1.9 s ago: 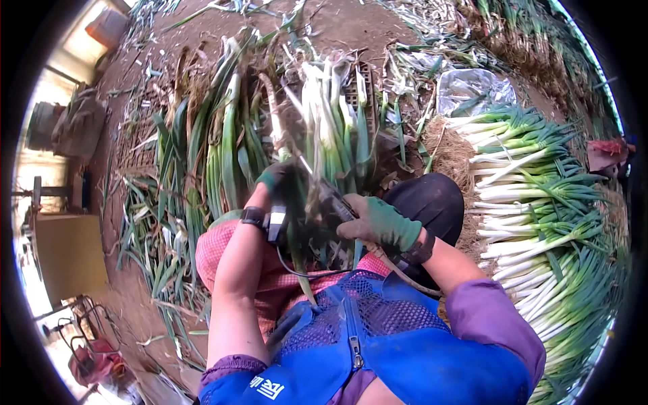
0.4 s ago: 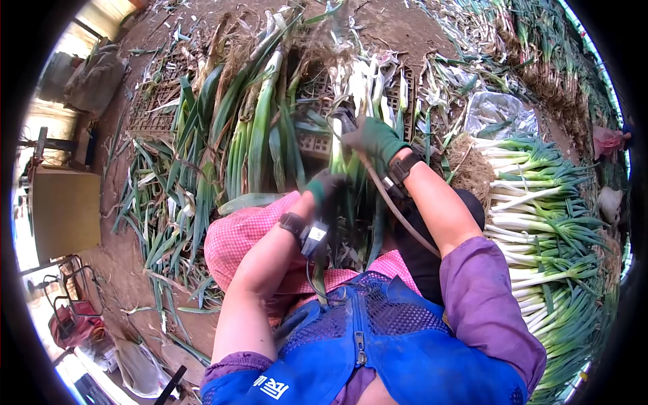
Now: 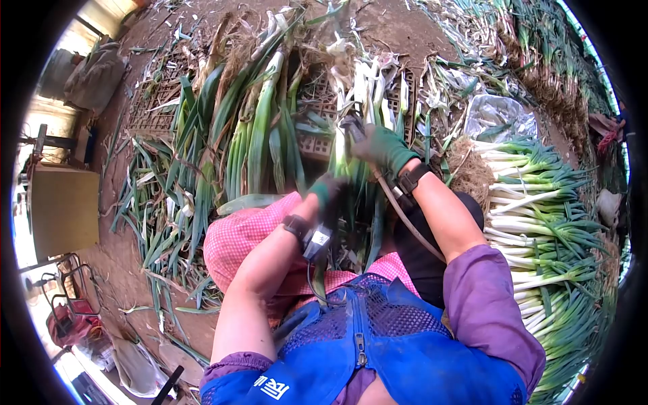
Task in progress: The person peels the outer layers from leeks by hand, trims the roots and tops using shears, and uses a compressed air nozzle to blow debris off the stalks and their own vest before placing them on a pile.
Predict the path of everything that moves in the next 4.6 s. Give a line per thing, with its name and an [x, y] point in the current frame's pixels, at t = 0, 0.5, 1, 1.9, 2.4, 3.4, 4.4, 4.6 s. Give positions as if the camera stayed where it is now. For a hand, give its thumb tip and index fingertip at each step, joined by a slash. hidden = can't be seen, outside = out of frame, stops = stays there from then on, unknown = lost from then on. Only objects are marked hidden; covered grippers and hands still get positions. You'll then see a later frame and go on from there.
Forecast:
compressed air nozzle with hose: [353, 130] [355, 125] [351, 163] [358, 153] [368, 149] [346, 186] [334, 91] [335, 156]
thick leek: [263, 116] [263, 116] [268, 100] [308, 107] [219, 59] [309, 122] [313, 119] [299, 118]
left hand: [349, 175]/[348, 179] [358, 183]/[354, 182] [276, 122]/[256, 116] [315, 144]/[291, 125] [223, 76]/[218, 69] [311, 155]/[297, 148] [304, 158]/[311, 155] [295, 156]/[297, 152]
right hand: [356, 147]/[366, 138] [360, 139]/[359, 132] [357, 184]/[368, 174] [355, 173]/[369, 166] [366, 166]/[375, 159] [347, 208]/[356, 196] [334, 117]/[341, 114] [340, 179]/[348, 167]

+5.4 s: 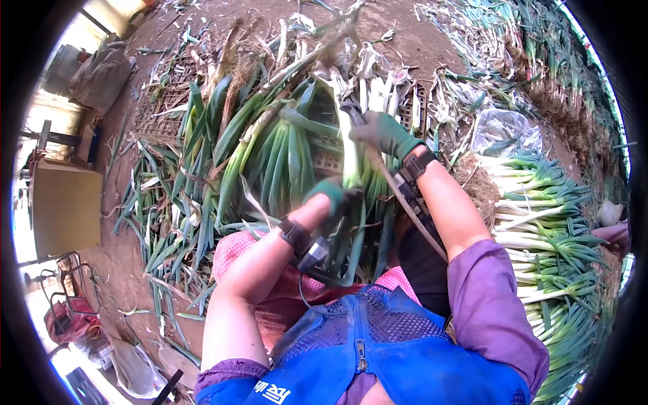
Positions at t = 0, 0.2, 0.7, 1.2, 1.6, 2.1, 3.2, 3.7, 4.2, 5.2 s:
compressed air nozzle with hose: [354, 114] [355, 117] [358, 130] [367, 197] [368, 186] [377, 212] [344, 174] [351, 210] [347, 132] [347, 102]
thick leek: [351, 167] [351, 166] [353, 164] [350, 154] [350, 154] [350, 154] [350, 154] [350, 154] hidden hidden
yellow-green leek: [241, 152] [241, 152] [241, 152] [253, 141] [279, 122] [329, 124] [303, 124] [308, 132] [320, 126] [316, 121]
left hand: [361, 188]/[352, 190] [363, 190]/[355, 194] [360, 183]/[356, 193] [261, 148]/[242, 133] [286, 140]/[267, 131] [329, 141]/[318, 137] [290, 138]/[288, 141] [287, 137]/[275, 128] [319, 155]/[309, 144] [321, 143]/[310, 139]
right hand: [356, 133]/[369, 132] [359, 135]/[370, 134] [364, 151]/[372, 147] [372, 225]/[378, 208] [367, 209]/[377, 204] [378, 236]/[382, 222] [339, 197]/[349, 188] [351, 234]/[360, 225] [345, 154]/[359, 146] [341, 128]/[355, 125]

